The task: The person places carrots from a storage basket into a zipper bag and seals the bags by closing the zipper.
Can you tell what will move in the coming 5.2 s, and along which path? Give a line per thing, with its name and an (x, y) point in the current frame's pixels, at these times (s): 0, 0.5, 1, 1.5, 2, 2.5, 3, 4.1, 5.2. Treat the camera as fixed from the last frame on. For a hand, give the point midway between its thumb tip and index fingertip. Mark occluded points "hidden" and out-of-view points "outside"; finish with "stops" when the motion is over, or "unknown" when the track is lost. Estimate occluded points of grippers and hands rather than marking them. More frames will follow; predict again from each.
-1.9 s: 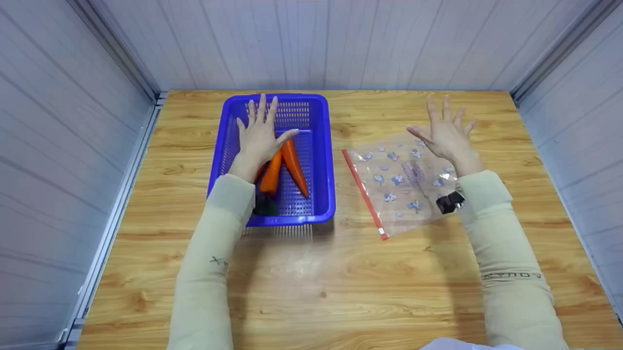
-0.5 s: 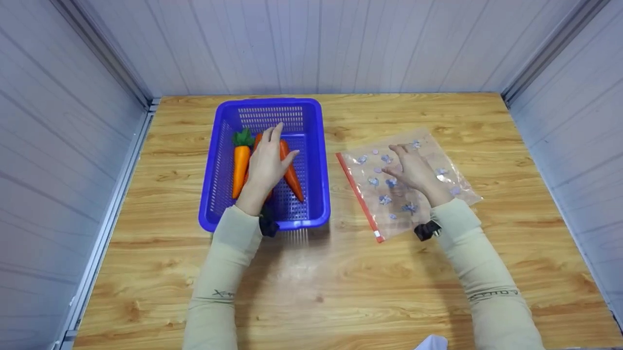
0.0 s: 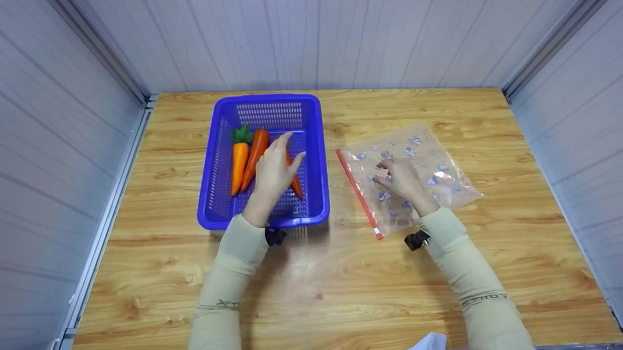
clear zipper bag with red seal: (406, 178) (406, 178) (406, 178) (406, 178) (406, 177) (406, 177) (409, 178) (396, 181) (392, 163)
left hand: (295, 141) (309, 155) (319, 165) (331, 172) (341, 181) (348, 186) (357, 189) (363, 186) (341, 186)
right hand: (372, 171) (362, 187) (358, 192) (358, 193) (359, 191) (364, 189) (369, 185) (383, 180) (426, 166)

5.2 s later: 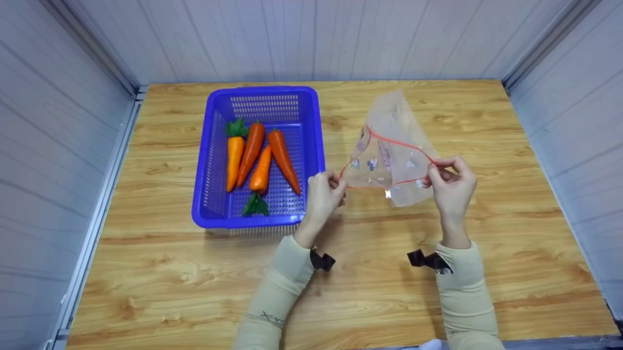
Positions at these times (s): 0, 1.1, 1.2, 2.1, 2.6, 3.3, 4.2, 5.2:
clear zipper bag with red seal: (393, 158) (394, 172) stops
left hand: (340, 182) (353, 181) (352, 180) (305, 156) (280, 151) (258, 160) (257, 173) (260, 167)
right hand: (427, 162) (408, 168) (408, 169) (410, 171) (406, 173) stops

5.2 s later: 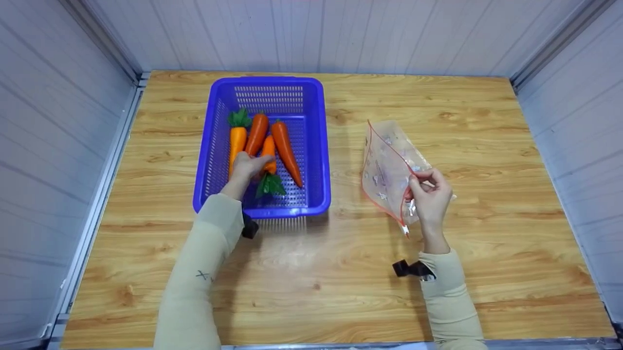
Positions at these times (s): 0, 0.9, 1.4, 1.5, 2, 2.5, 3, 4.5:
bright orange carrot with green leaves: (269, 157) (279, 140) (308, 154) (314, 159) (339, 175) (363, 184) (372, 186) (387, 174)
left hand: (262, 158) (273, 140) (301, 155) (307, 159) (330, 176) (354, 186) (362, 182) (343, 166)
right hand: (410, 174) (407, 172) (404, 172) (404, 172) (404, 171) (405, 170) (409, 167) (415, 161)

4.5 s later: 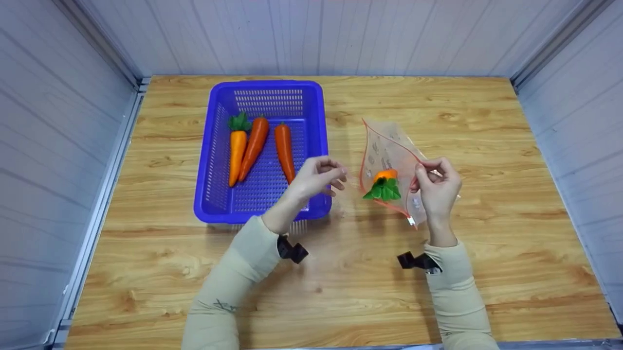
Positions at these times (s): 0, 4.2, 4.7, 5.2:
dark orange carrot with short stem: (285, 154) (292, 143) (295, 125) (298, 110)
left hand: (343, 169) (287, 123) (287, 107) (292, 94)

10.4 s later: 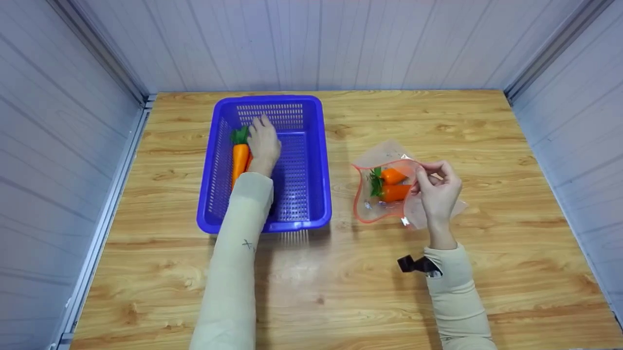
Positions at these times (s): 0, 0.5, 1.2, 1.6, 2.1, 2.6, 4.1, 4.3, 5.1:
dark orange carrot with short stem: (249, 164) (249, 164) (258, 150) (261, 151) (261, 144) (267, 133) (343, 174) (358, 187) (387, 196)
left hand: (266, 125) (258, 131) (259, 142) (258, 149) (259, 140) (262, 127) (333, 180) (345, 195) (373, 201)

